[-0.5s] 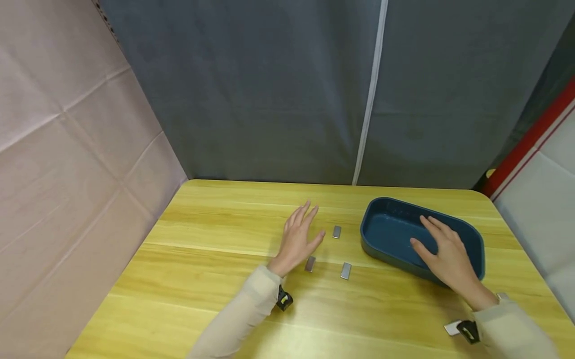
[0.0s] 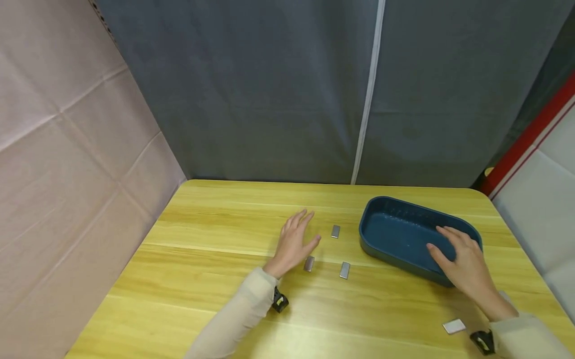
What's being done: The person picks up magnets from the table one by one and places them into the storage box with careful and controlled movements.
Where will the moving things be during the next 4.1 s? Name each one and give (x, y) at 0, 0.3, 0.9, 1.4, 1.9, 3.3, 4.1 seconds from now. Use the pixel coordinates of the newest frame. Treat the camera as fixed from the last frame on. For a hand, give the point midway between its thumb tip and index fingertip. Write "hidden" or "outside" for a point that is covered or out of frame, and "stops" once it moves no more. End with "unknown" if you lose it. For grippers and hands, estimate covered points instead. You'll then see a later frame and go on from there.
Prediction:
left hand: (317, 226) (315, 231) (315, 240) (313, 248) (312, 251) (310, 257) (309, 259)
right hand: (436, 237) (446, 240) (463, 251) (473, 259) (478, 265) (484, 270) (483, 267)

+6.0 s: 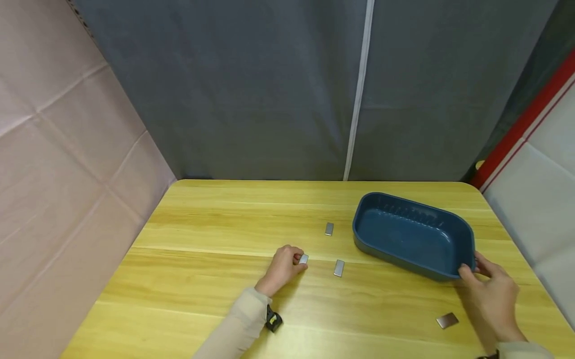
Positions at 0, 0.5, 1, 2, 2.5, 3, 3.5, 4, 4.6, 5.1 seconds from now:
small silver rectangular magnet: (304, 259) (304, 260) (306, 261) (308, 260) (311, 257) (313, 252) (321, 247) (331, 240) (346, 236) (359, 232)
left hand: (305, 264) (306, 264) (306, 267) (306, 266) (309, 263) (311, 258) (319, 252) (330, 244) (348, 237) (359, 233)

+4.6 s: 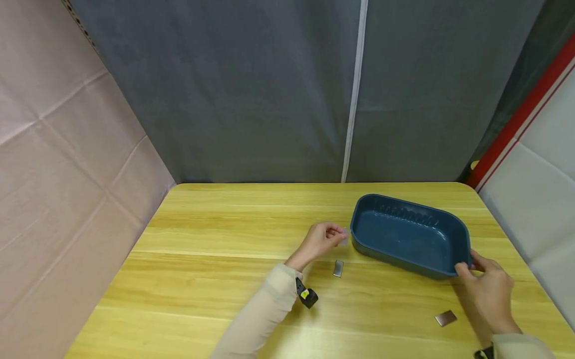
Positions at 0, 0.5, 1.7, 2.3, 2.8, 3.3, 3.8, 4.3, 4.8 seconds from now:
small silver rectangular magnet: (344, 236) (357, 231) (385, 219) (393, 220) (397, 227) (397, 232) (394, 239) (391, 243) (391, 246)
left hand: (346, 237) (357, 233) (386, 221) (395, 221) (400, 230) (399, 237) (395, 244) (390, 245) (389, 246)

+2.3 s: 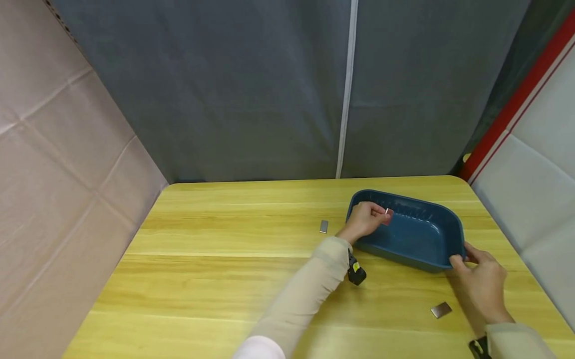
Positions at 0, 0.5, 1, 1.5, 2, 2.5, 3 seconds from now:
small silver rectangular magnet: (388, 215) (392, 223) (392, 228) (390, 235) (387, 238) stops
left hand: (390, 217) (395, 225) (395, 232) (391, 239) (386, 241) (385, 241) (394, 216)

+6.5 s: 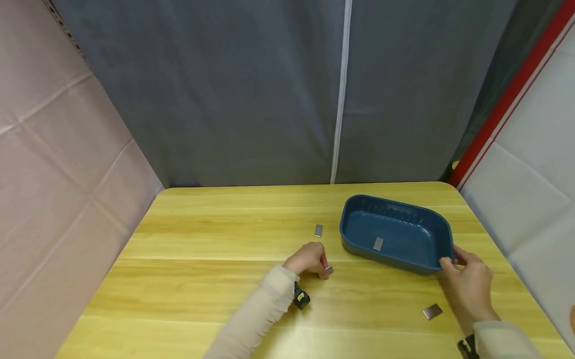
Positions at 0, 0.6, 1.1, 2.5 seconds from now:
small silver rectangular magnet: (329, 270) (329, 268) (340, 257) (365, 214)
left hand: (326, 276) (326, 277) (339, 264) (364, 220)

